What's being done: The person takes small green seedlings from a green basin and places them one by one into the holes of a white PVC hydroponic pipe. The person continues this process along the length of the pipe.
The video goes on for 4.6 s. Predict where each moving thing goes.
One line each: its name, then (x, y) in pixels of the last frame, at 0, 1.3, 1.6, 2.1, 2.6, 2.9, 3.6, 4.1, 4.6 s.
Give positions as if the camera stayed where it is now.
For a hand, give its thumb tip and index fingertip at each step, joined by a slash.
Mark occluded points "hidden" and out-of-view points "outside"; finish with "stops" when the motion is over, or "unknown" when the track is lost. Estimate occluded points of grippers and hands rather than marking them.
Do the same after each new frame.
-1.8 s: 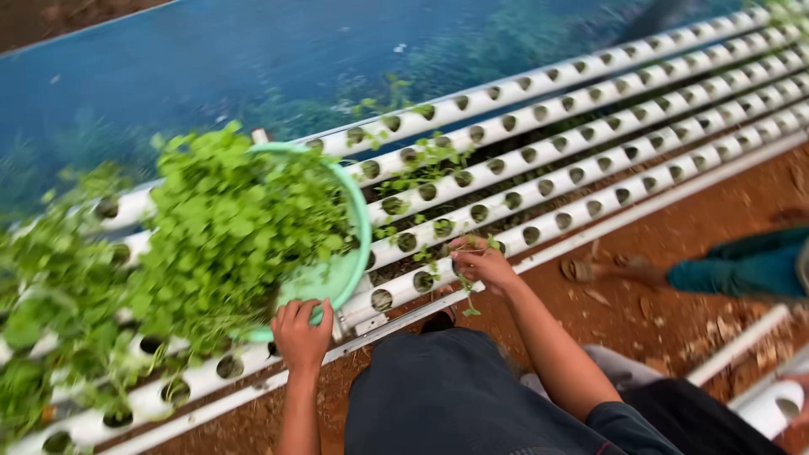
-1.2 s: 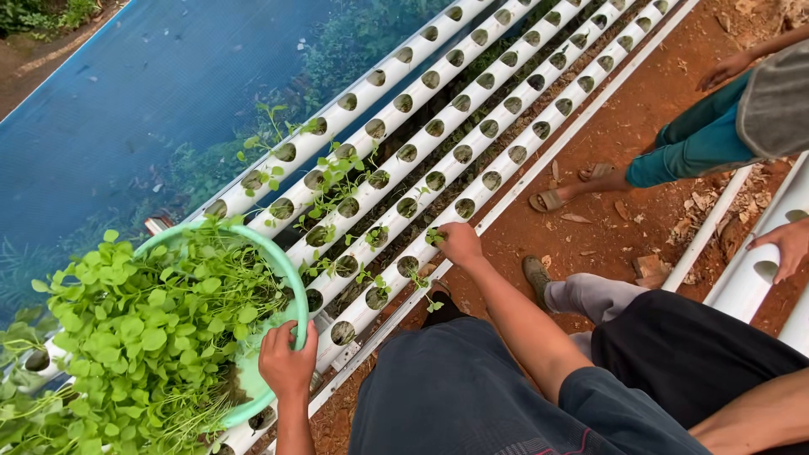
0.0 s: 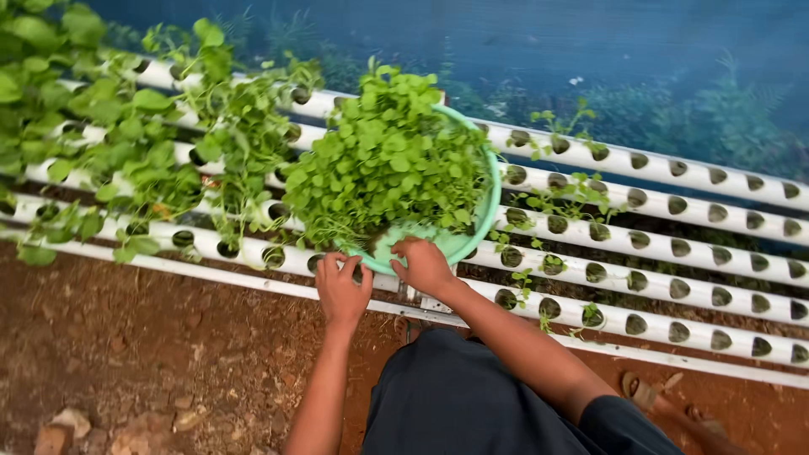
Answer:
small green seedling: hidden hidden hidden (370, 257) (414, 265) (515, 263) (631, 274) (654, 265) (621, 280)
left hand: (359, 264)/(359, 263) (368, 271)/(368, 258) (367, 271)/(369, 257) (366, 273)/(368, 261) (370, 271)/(379, 262) (417, 260)/(427, 251) (521, 257)/(528, 252) (528, 245)/(534, 243) (475, 261)/(480, 257)
right hand: (394, 262)/(392, 255) (378, 254)/(381, 250) (376, 256)/(381, 250) (379, 262)/(385, 256) (425, 265)/(416, 255) (500, 275)/(498, 261) (599, 276)/(600, 270) (618, 278)/(616, 265) (574, 242)/(575, 232)

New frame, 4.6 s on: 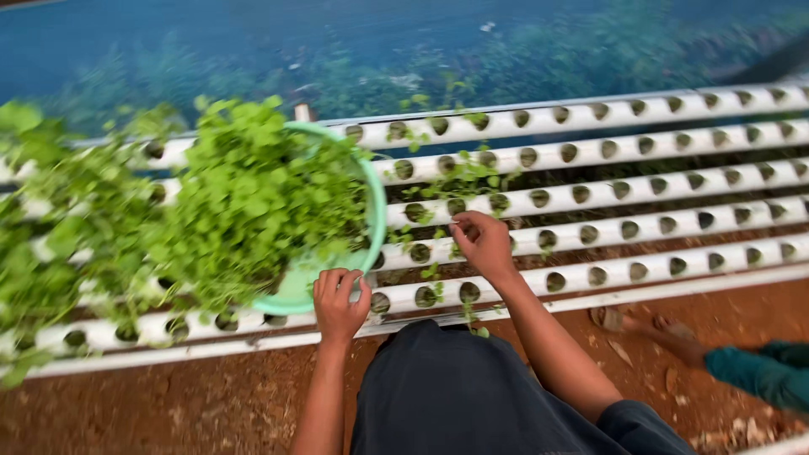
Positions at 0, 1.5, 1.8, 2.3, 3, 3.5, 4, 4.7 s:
small green seedling: hidden hidden hidden hidden (301, 264) (318, 281) (489, 197) (533, 114)
left hand: (359, 280)/(362, 275) (251, 264)/(235, 258) (253, 278)/(252, 256) (253, 279)/(251, 252) (254, 281)/(247, 249) (274, 283)/(272, 265) (364, 266)/(365, 247) (371, 264)/(360, 257)
right hand: (454, 229)/(453, 219) (277, 272)/(283, 264) (275, 277)/(277, 262) (284, 266)/(286, 258) (288, 277)/(289, 270) (302, 291)/(295, 284) (485, 196)/(488, 194) (526, 111)/(534, 113)

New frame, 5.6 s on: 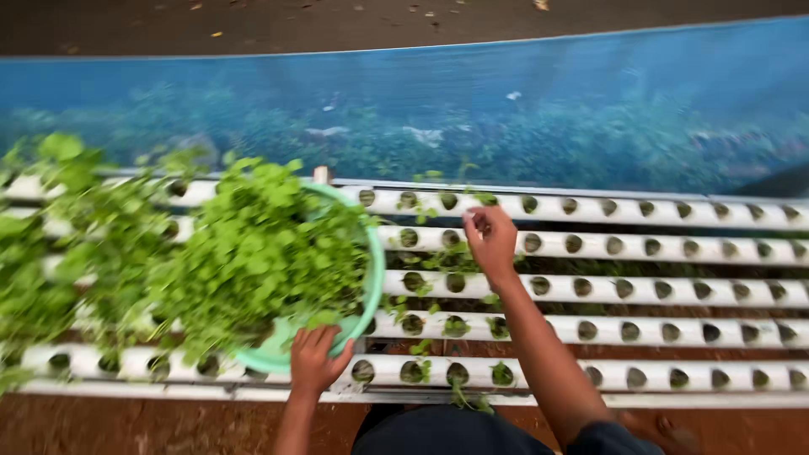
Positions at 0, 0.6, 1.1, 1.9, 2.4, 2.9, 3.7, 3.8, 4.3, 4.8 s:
small green seedling: hidden hidden hidden hidden hidden (238, 349) (550, 308) (565, 290) (541, 250) (530, 251)
left hand: (350, 339)/(341, 331) (219, 367)/(208, 361) (246, 350)/(231, 346) (246, 350)/(236, 349) (248, 350)/(238, 348) (250, 355)/(244, 362) (374, 326)/(372, 312) (375, 317)/(374, 308) (382, 316)/(380, 304) (384, 315)/(381, 304)
right hand: (466, 214)/(468, 214) (254, 347)/(252, 338) (267, 344)/(268, 331) (259, 342)/(269, 334) (264, 340)/(270, 333) (244, 353)/(244, 347) (518, 295)/(524, 283) (537, 277)/(539, 273) (526, 255)/(539, 250) (532, 263)/(531, 253)

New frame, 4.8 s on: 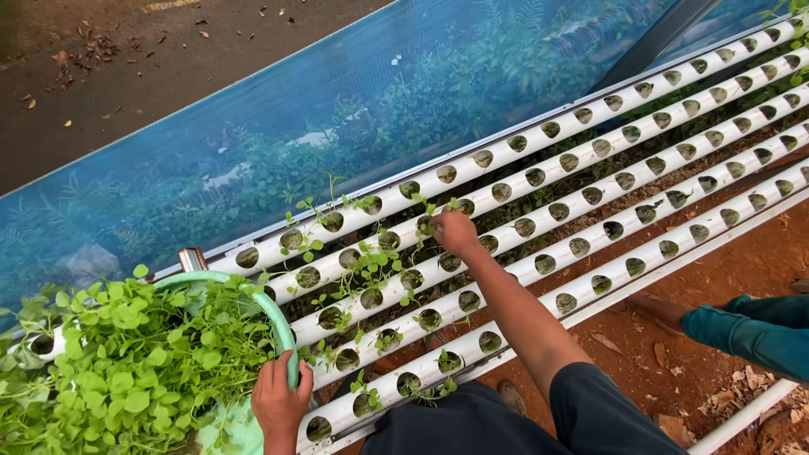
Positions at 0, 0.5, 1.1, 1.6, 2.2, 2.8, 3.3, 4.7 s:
small green seedling: hidden hidden hidden hidden hidden hidden outside (450, 283)
left hand: (299, 360)/(291, 352) (279, 385)/(275, 379) outside outside outside outside outside (368, 369)/(369, 348)
right hand: (433, 230)/(430, 222) (394, 238)/(396, 228) outside (202, 452)/(202, 440) outside/(192, 448) outside/(197, 446) outside/(198, 447) (427, 272)/(440, 274)

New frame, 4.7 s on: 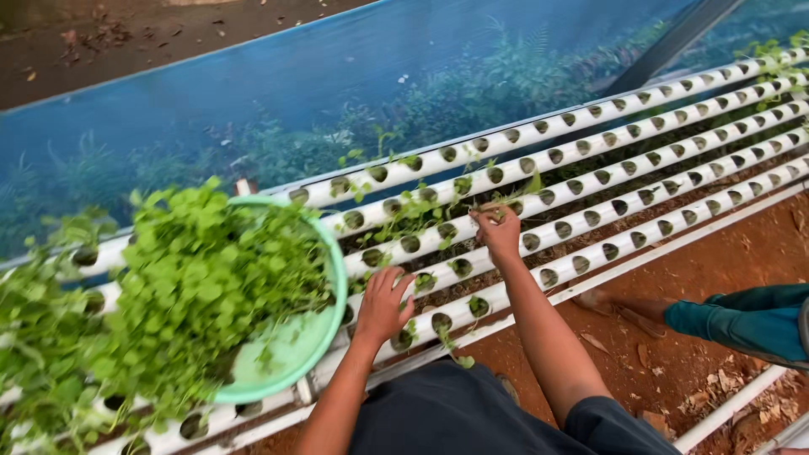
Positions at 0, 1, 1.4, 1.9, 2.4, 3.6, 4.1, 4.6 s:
small green seedling: (499, 210) (477, 210) (485, 209) (469, 202) (469, 224) (474, 212) stops
left hand: (410, 296)/(413, 276) (435, 278)/(427, 259) (434, 279)/(427, 259) (428, 281)/(423, 261) (415, 285)/(411, 265) (203, 414)/(200, 403) (206, 419)/(200, 395) (207, 426)/(204, 408)
right hand: (471, 210)/(481, 214) (477, 215)/(480, 205) (485, 214)/(487, 215) (450, 226)/(458, 216) (461, 234)/(458, 230) (228, 389)/(231, 375) (231, 380)/(237, 371) (253, 374)/(239, 379)

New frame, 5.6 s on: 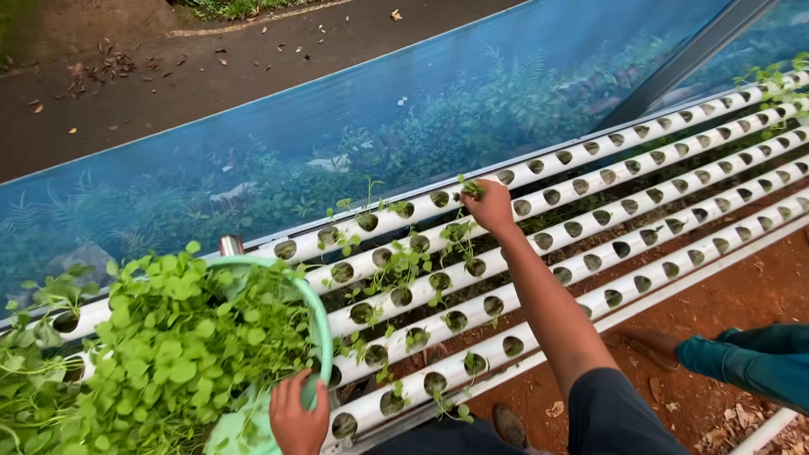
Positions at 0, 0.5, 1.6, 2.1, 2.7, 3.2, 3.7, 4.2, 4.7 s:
small green seedling: (470, 190) (440, 188) (437, 189) (439, 192) (456, 168) (439, 190) (446, 199) stops
left hand: (320, 380)/(310, 370) (322, 368)/(312, 361) (324, 362)/(317, 357) (325, 365)/(316, 361) (325, 366)/(316, 359) (325, 368)/(316, 361) (326, 367)/(320, 358) (237, 440)/(239, 440) (219, 419)/(211, 419)
right hand: (462, 194)/(473, 202) (448, 193)/(443, 189) (446, 196)/(447, 197) (447, 198)/(439, 198) (447, 181)/(451, 180) (445, 200)/(438, 192) (427, 197)/(428, 184) (253, 403)/(245, 399) (232, 406)/(236, 390)

